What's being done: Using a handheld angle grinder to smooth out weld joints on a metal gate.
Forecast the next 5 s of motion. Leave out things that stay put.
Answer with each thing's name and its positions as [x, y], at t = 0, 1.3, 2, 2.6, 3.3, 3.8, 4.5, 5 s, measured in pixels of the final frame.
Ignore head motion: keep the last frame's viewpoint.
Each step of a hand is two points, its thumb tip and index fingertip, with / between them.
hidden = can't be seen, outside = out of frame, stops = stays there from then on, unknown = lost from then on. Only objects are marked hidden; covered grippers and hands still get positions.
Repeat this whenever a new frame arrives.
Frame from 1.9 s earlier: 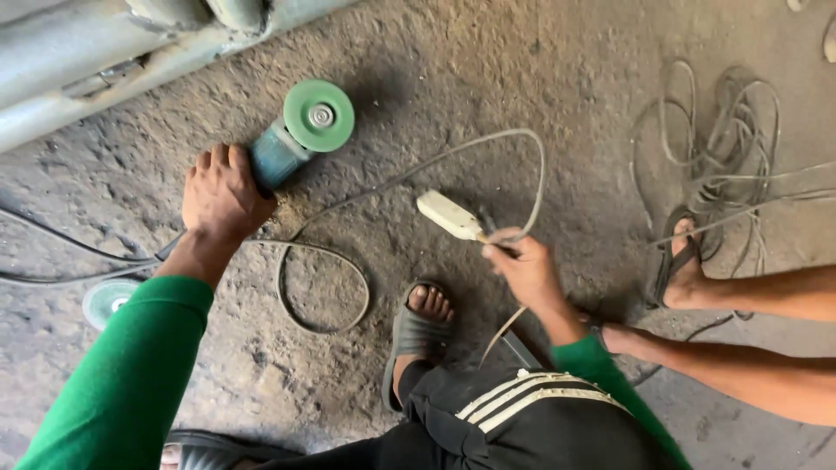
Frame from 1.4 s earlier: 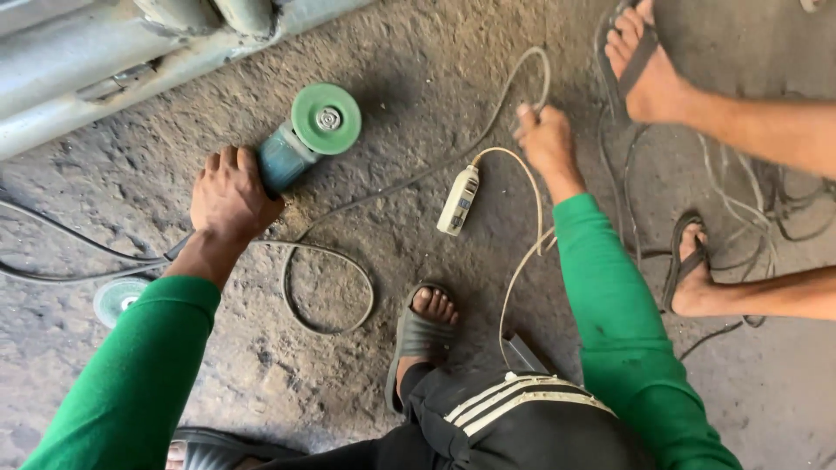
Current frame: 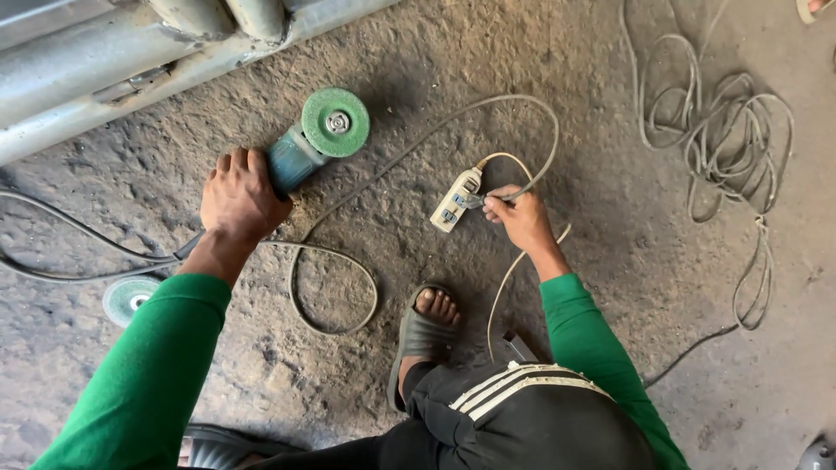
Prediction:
teal angle grinder: [293, 158] [210, 160] hidden outside [71, 139] [79, 132] [90, 120] [89, 121]
grey grinder cord with plug: [503, 98] [459, 143] stops
left hand: [287, 199]/[255, 162] [215, 219]/[186, 199] unknown
right hand: [487, 202]/[488, 199] [437, 228]/[453, 221] unknown

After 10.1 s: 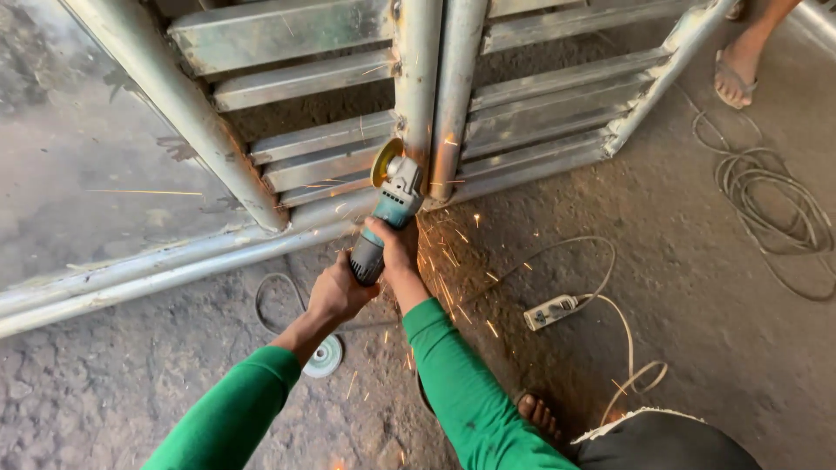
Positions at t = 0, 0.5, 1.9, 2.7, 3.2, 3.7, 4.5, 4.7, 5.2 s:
teal angle grinder: [387, 217] [385, 217] [382, 206] [380, 210] [379, 212] [375, 208] stops
left hand: [377, 289]/[351, 265] [370, 292]/[347, 271] [373, 286]/[347, 268] [369, 285]/[345, 258] [374, 277]/[348, 255] [371, 275]/[346, 252] [374, 271]/[347, 247] stops
right hand: [364, 215]/[386, 210] [373, 219]/[385, 218] [362, 208]/[378, 204] [363, 209]/[383, 201] [359, 205]/[379, 200] [356, 203]/[381, 196] [353, 203]/[378, 192] [354, 202]/[378, 192] [347, 201]/[374, 191]

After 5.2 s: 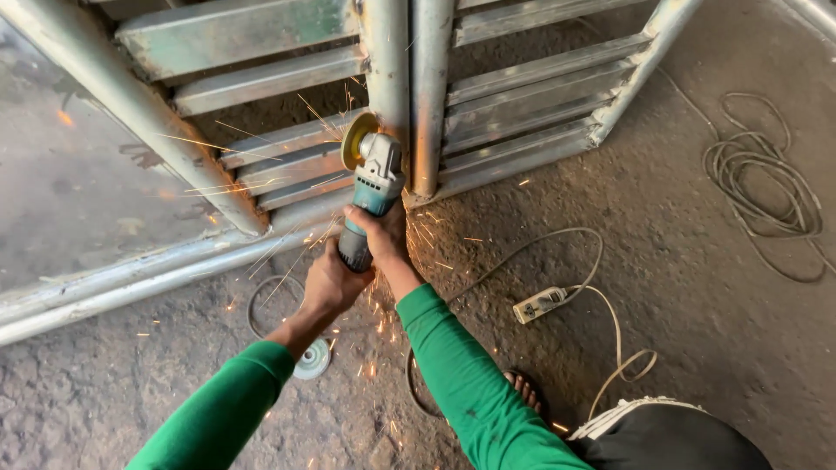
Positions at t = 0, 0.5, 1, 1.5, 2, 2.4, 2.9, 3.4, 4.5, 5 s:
left hand: [373, 270]/[345, 247] [354, 268]/[325, 241] [350, 269]/[321, 247] [352, 272]/[321, 246] [348, 270]/[322, 246] [354, 272]/[328, 251] [365, 270]/[339, 246] [362, 269]/[333, 244] [371, 271]/[347, 246] [368, 279]/[343, 254]
right hand: [338, 200]/[366, 190] [335, 191]/[364, 182] [335, 191]/[363, 183] [335, 193]/[364, 186] [338, 195]/[363, 187] [340, 198]/[362, 189] [348, 196]/[370, 187] [352, 192]/[377, 183] [354, 196]/[381, 187] [356, 201]/[380, 192]

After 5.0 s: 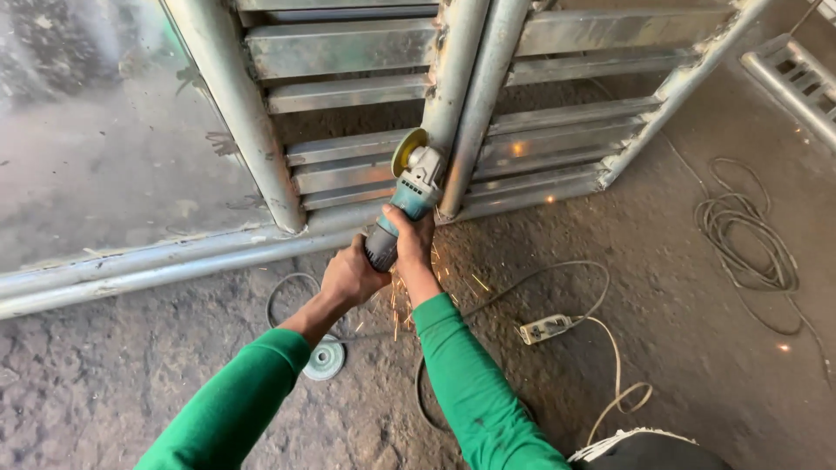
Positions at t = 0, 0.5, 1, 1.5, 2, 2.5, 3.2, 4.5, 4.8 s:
teal angle grinder: [405, 204] [403, 206] [397, 211] [399, 196] [400, 166] [399, 162] [406, 166] [401, 172] [401, 173]
left hand: [390, 282]/[367, 257] [384, 278]/[361, 256] [388, 278]/[363, 256] [391, 277]/[365, 253] [379, 240]/[356, 210] [393, 234]/[362, 208] [397, 230]/[366, 204] [393, 233]/[365, 211] [392, 234]/[365, 210]
right hand: [390, 207]/[410, 202] [382, 204]/[401, 201] [382, 204]/[399, 202] [383, 200]/[400, 198] [383, 164]/[406, 159] [378, 155]/[412, 144] [388, 152]/[415, 141] [383, 162]/[413, 150] [382, 163]/[415, 149]

